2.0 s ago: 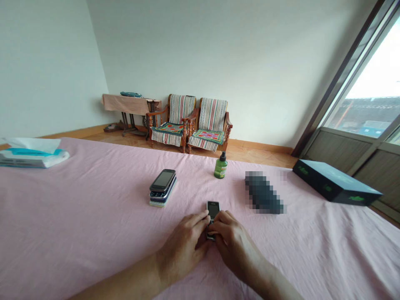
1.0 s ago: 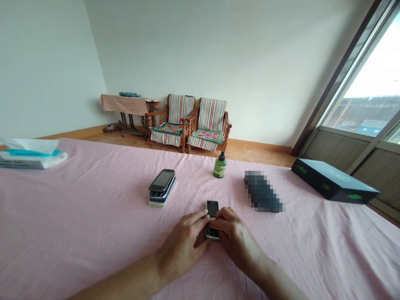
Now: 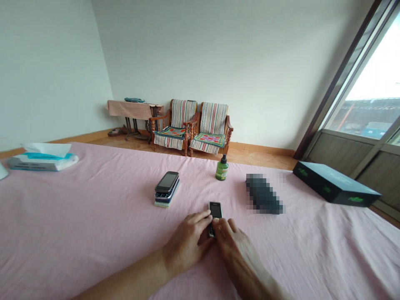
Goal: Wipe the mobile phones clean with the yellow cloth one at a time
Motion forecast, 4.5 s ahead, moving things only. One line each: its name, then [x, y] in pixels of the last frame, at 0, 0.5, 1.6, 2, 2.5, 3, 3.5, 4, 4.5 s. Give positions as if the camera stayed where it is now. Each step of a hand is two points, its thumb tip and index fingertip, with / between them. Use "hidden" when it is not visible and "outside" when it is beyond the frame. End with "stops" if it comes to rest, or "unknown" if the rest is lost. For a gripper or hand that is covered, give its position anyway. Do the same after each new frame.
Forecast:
small folded yellow cloth: [216, 220] [214, 217] [212, 211] [213, 211] [214, 218] [216, 218] [215, 219] [214, 220] [211, 214]
silver and black keypad phone: [215, 220] [214, 216] [211, 211] stops
left hand: [210, 238]/[217, 219] [207, 235]/[215, 214] [204, 227]/[211, 208] stops
right hand: [223, 234]/[210, 228] [220, 235]/[208, 227] [218, 225]/[206, 220] [218, 226]/[206, 221] [222, 227]/[208, 223] [224, 226]/[212, 226] [224, 224]/[210, 223] [222, 226]/[208, 224] [217, 222]/[209, 228]

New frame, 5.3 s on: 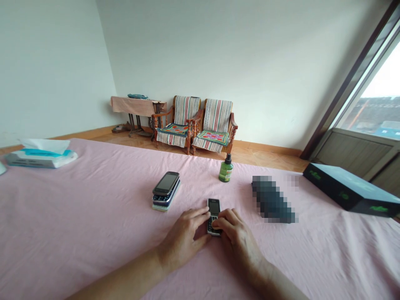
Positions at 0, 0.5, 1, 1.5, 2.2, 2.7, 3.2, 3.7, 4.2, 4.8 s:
right hand: [223, 226]/[212, 234] [223, 228]/[212, 235] [228, 230]/[215, 234] [231, 232]/[216, 231] [228, 233]/[215, 235] [226, 235]/[214, 239] [221, 236]/[210, 241] [226, 233]/[214, 237] [228, 230]/[214, 231] [218, 232]/[208, 240]

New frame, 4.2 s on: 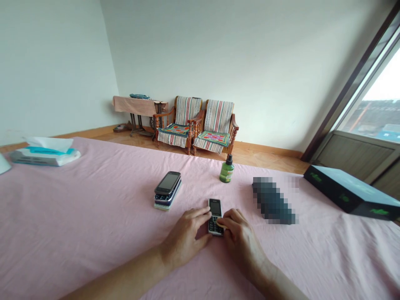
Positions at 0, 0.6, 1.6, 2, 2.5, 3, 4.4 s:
small folded yellow cloth: [219, 223] [212, 228] [220, 233] [217, 234] [224, 237] [224, 227] [220, 229]
right hand: [229, 230]/[215, 230] [218, 231]/[209, 239] [223, 235]/[215, 243] [218, 237]/[212, 245] [226, 235]/[222, 245] [233, 233]/[220, 231] [228, 236]/[214, 235]

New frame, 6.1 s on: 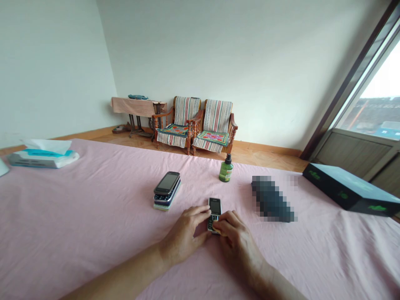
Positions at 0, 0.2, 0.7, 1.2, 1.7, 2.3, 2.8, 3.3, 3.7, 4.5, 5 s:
small folded yellow cloth: [216, 228] [216, 222] [217, 231] [216, 238] [215, 214] [214, 219] [212, 217] [214, 198] [219, 210] [221, 221] [221, 219]
left hand: [209, 233]/[216, 213] [209, 233]/[216, 213] [209, 233]/[216, 213] [208, 232]/[215, 210] [207, 234]/[218, 226] [206, 234]/[214, 234] [206, 234]/[215, 234] [208, 235]/[215, 231] [207, 234]/[216, 234] stops
right hand: [224, 231]/[212, 235] [224, 230]/[211, 232] [224, 235]/[212, 238] [225, 240]/[210, 242] [223, 217]/[209, 216] [222, 223]/[208, 219] [219, 218]/[205, 218] [220, 199]/[209, 199] [226, 214]/[214, 213] [228, 227]/[217, 227] [227, 223]/[217, 224]

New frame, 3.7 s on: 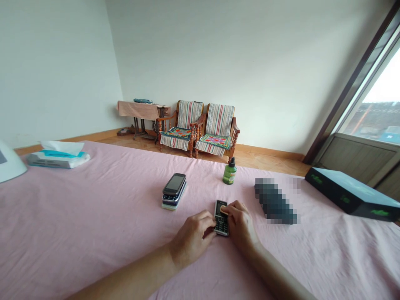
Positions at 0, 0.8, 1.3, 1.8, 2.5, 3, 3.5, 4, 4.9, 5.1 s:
small folded yellow cloth: [224, 210] [226, 221] [226, 219] [220, 219] stops
left hand: [213, 233]/[221, 232] [215, 233]/[224, 232] [214, 233]/[223, 235] [213, 234]/[222, 236] [213, 232]/[223, 235] [213, 233]/[222, 236] [213, 233]/[226, 233] [212, 233]/[222, 235] [213, 236]/[221, 220] [213, 236]/[220, 220]
right hand: [230, 215]/[219, 214] [233, 226]/[222, 227] [232, 223]/[222, 224] [228, 222]/[219, 222] [227, 222]/[216, 222] stops

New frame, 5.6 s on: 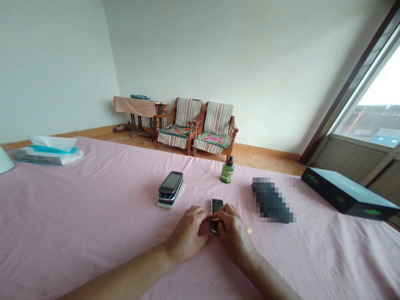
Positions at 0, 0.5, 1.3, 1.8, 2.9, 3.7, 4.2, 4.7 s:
small folded yellow cloth: [215, 219] [218, 219] [218, 219] [217, 223] [225, 219] [228, 221] stops
left hand: [209, 234]/[217, 222] [208, 235]/[218, 221] [209, 234]/[218, 218] [209, 235]/[218, 220] [208, 235]/[220, 228] [209, 235]/[221, 227] [209, 236]/[223, 229] [209, 236]/[224, 230]
right hand: [224, 222]/[212, 223] [225, 222]/[214, 224] [225, 222]/[214, 223] [225, 226]/[213, 230] [232, 224]/[221, 222] [233, 221]/[226, 225] stops

